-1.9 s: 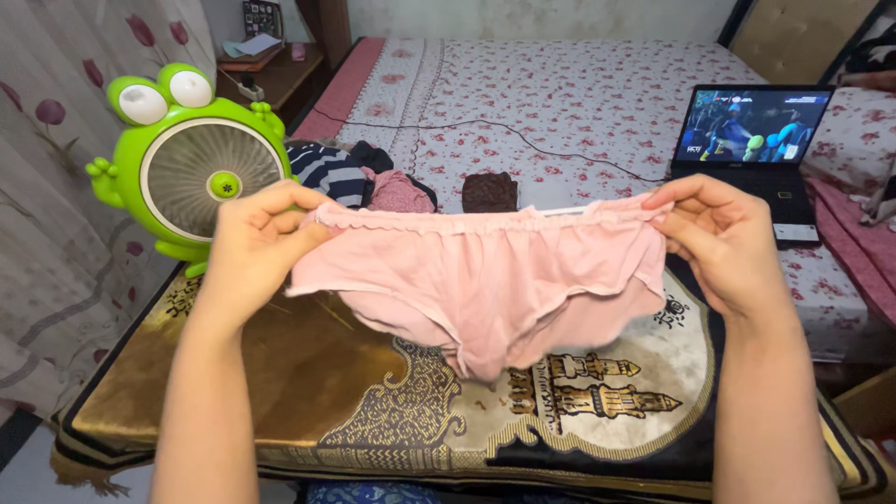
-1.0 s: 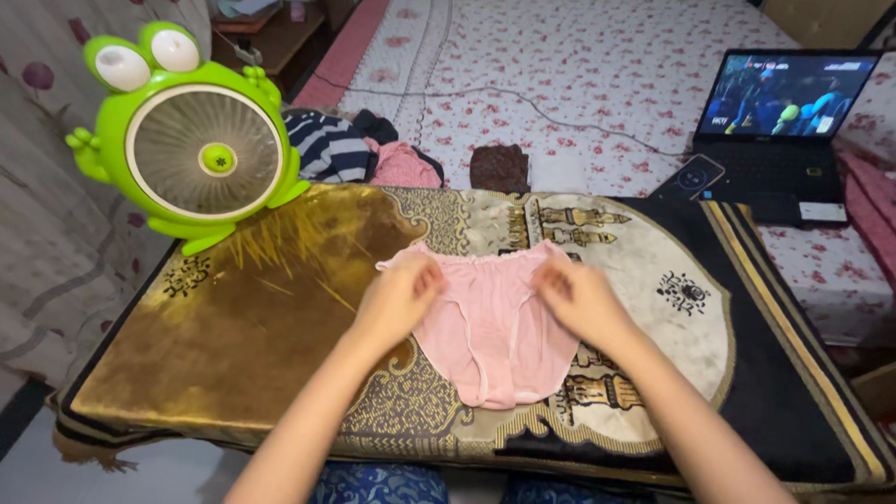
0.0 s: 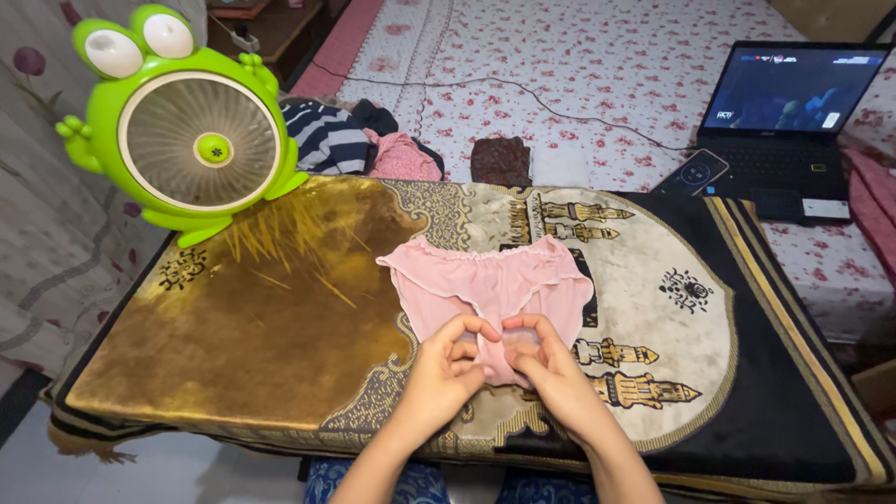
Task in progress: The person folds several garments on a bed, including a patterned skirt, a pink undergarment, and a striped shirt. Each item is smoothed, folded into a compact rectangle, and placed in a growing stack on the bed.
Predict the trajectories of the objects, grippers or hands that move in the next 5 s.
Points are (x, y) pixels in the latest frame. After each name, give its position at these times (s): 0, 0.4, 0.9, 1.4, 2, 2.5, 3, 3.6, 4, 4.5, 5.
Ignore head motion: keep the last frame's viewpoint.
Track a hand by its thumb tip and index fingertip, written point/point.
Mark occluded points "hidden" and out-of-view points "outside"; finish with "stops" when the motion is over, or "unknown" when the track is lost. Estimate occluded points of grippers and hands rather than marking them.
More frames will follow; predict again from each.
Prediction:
left hand: (486, 375)/(495, 339) (471, 357)/(482, 333) (451, 379)/(477, 354) (458, 401)/(480, 361) (469, 391)/(463, 368) (472, 376)/(480, 372) (476, 272)/(479, 251) (458, 278)/(462, 260) (454, 269)/(452, 265) (493, 298)/(490, 262) (516, 300)/(513, 286)
right hand: (510, 358)/(505, 328) (513, 353)/(520, 315) (523, 357)/(528, 334) (514, 384)/(507, 368) (507, 388)/(503, 371) (522, 402)/(509, 378) (520, 277)/(522, 248) (513, 278)/(516, 254) (518, 278)/(509, 267) (499, 298)/(503, 254) (548, 272)/(567, 267)

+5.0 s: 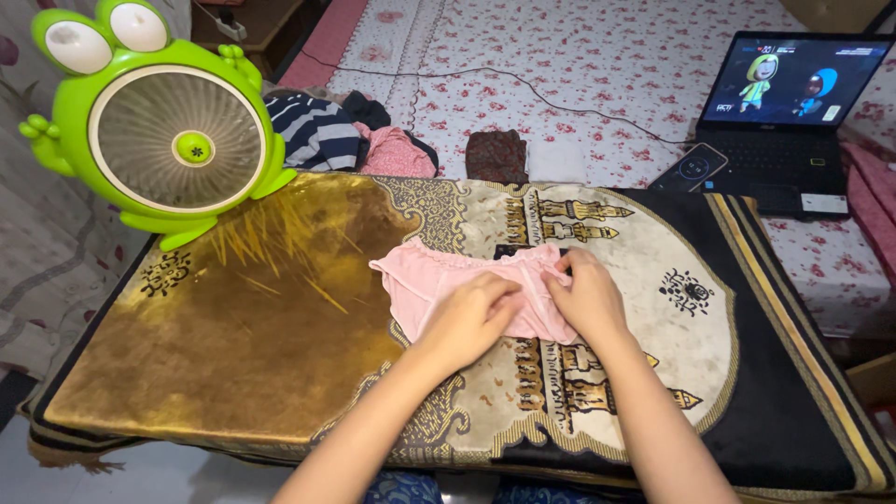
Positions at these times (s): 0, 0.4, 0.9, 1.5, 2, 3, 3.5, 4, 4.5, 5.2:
pink underwear: (479, 284) (470, 288) (474, 292) (472, 293) (469, 293) (456, 296) (450, 295) (485, 301) (496, 301) (486, 291)
left hand: (514, 306)/(511, 290) (489, 263)/(507, 273) (466, 277)/(455, 289) (472, 319)/(488, 285) (466, 290)/(475, 273) (445, 275)/(447, 275) (407, 265)/(382, 253) (476, 286)/(476, 265) (480, 284)/(486, 279) (483, 273)/(485, 270)
right hand: (547, 275)/(566, 270) (524, 274)/(527, 260) (510, 285)/(509, 277) (499, 296)/(501, 264) (487, 334)/(496, 291) (476, 314)/(467, 274) (478, 315)/(463, 282) (502, 282)/(490, 268) (513, 281)/(516, 268) (501, 285)/(512, 273)

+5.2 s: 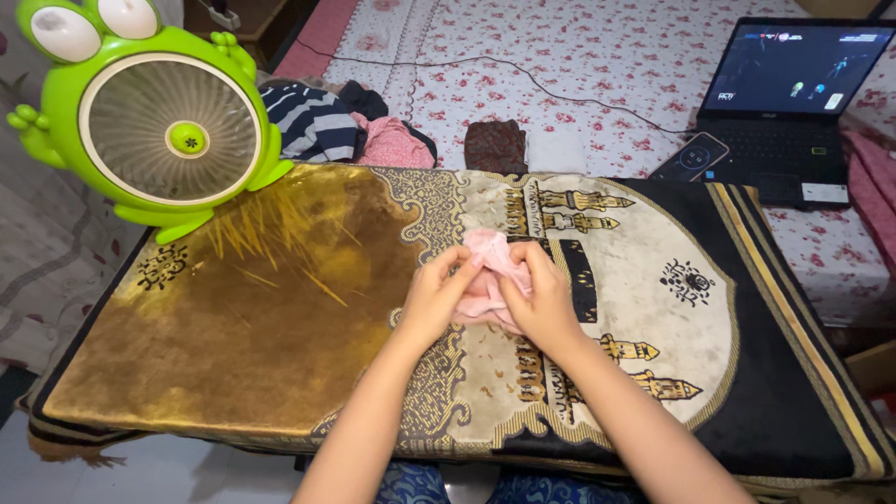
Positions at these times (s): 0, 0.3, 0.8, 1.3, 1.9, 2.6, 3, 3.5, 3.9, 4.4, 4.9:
pink underwear: (487, 280) (486, 252) (492, 293) (500, 281) (506, 276) (514, 276) (547, 252) (536, 191) (509, 158) (484, 121) (456, 119)
left hand: (484, 262)/(486, 259) (469, 249)/(471, 226) (477, 261)/(486, 255) (469, 254)/(463, 246) (473, 268)/(477, 260) (490, 272)/(479, 246) (504, 223)/(495, 212) (522, 177)/(520, 176) (475, 130)/(488, 143) (413, 120)/(426, 118) (396, 118)/(415, 124)
right hand: (502, 274)/(513, 262) (490, 298)/(480, 271) (506, 264)/(496, 258) (520, 254)/(513, 242) (524, 252)/(516, 233) (526, 253)/(519, 238) (561, 226)/(548, 216) (545, 180)/(535, 177) (519, 154)/(515, 145) (497, 119)/(495, 112) (466, 112)/(464, 117)

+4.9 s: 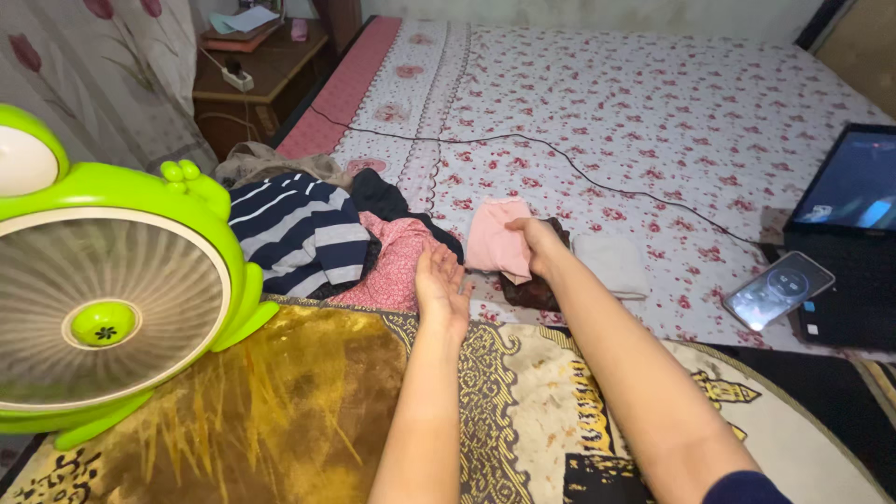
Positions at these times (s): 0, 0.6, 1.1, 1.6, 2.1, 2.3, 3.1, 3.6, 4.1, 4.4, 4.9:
pink underwear: (498, 239) (487, 245) (497, 227) (532, 228) (614, 286) (618, 296) (609, 309) stops
left hand: (424, 244)/(445, 242) (448, 241)/(460, 240) (481, 221)/(470, 225) (518, 216)/(509, 218) (536, 238)/(536, 241) (533, 243)/(536, 243) (556, 274)/(553, 267) (532, 261)/(525, 254) (416, 209)/(397, 209) (377, 196)/(351, 192) (359, 218)/(315, 260)
right hand: (508, 225)/(504, 226) (498, 232)/(494, 232) (499, 222)/(495, 222) (533, 219)/(533, 221) (615, 277)/(614, 274) (617, 285)/(612, 283) (618, 293)/(619, 287) (580, 244)/(582, 245) (454, 228)/(446, 227) (451, 228)/(442, 233) (444, 232)/(433, 240)

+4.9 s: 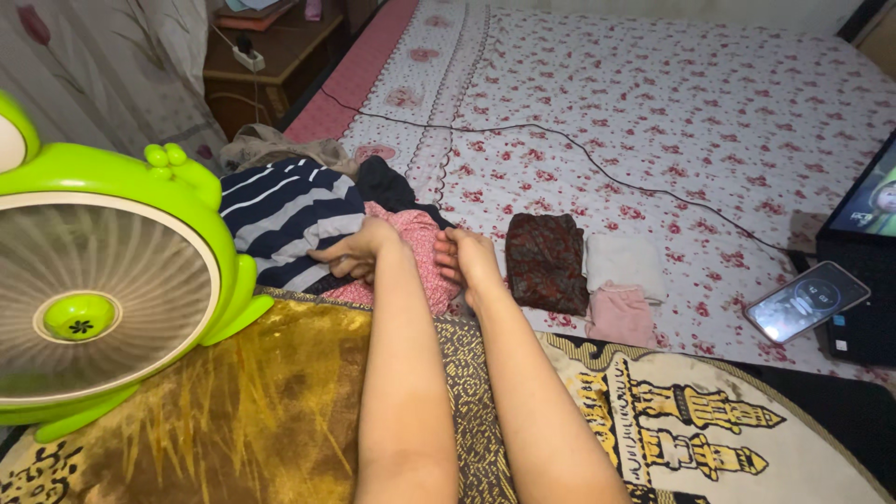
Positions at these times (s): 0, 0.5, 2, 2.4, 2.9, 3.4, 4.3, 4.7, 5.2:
navy striped shirt: (290, 224) (290, 224) (390, 230) (365, 226) (399, 244) (419, 242) (525, 300) (572, 471) outside
left hand: (360, 212)/(311, 255) (366, 189)/(353, 199) (372, 215)/(307, 219) (406, 229)/(408, 218) (475, 250)/(490, 243) (432, 209)/(444, 232) (454, 247)/(488, 239) (474, 394)/(522, 348) outside
right hand: (449, 231)/(438, 238) (452, 228)/(440, 236) (502, 231)/(499, 239) (476, 206)/(503, 209) (489, 217)/(490, 215) (506, 228)/(496, 216) (583, 350)/(604, 294) outside/(661, 479) outside

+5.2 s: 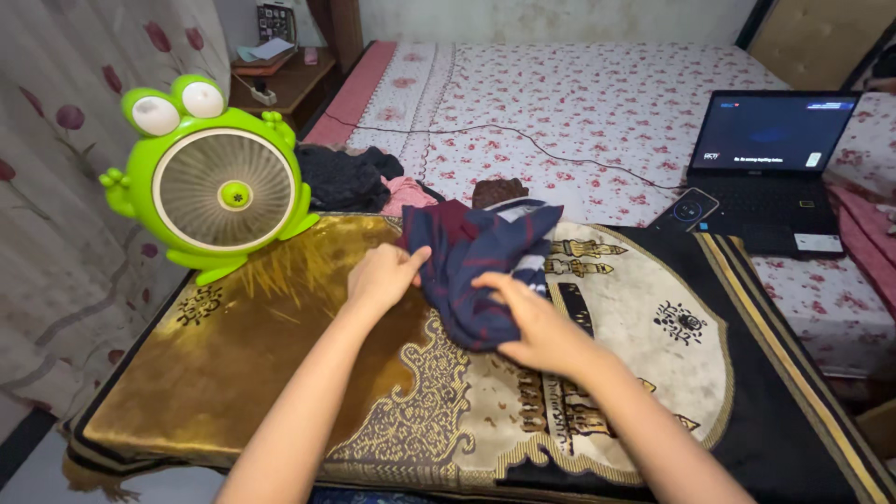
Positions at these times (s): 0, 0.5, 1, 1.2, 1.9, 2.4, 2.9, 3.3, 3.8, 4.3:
navy striped shirt: (473, 266) (476, 289) (457, 287) (456, 286) (475, 316) (473, 325) (467, 339) (474, 326) (482, 326) (489, 263)
left hand: (435, 252)/(416, 275) (484, 265)/(477, 252) (410, 268)/(382, 259) (390, 273)/(368, 244) (456, 323)/(453, 291) (486, 374)/(483, 341) (368, 317)/(390, 298) (374, 315)/(389, 294) (388, 312)/(388, 297) (398, 220)/(401, 180)
right hand: (499, 344)/(478, 282) (485, 372)/(485, 331) (495, 322)/(488, 291) (494, 307)/(495, 294) (544, 320)/(554, 308) (534, 379)/(524, 348) (549, 400)/(570, 371) (572, 354)/(562, 322) (598, 337)/(587, 318) (585, 239)/(601, 210)

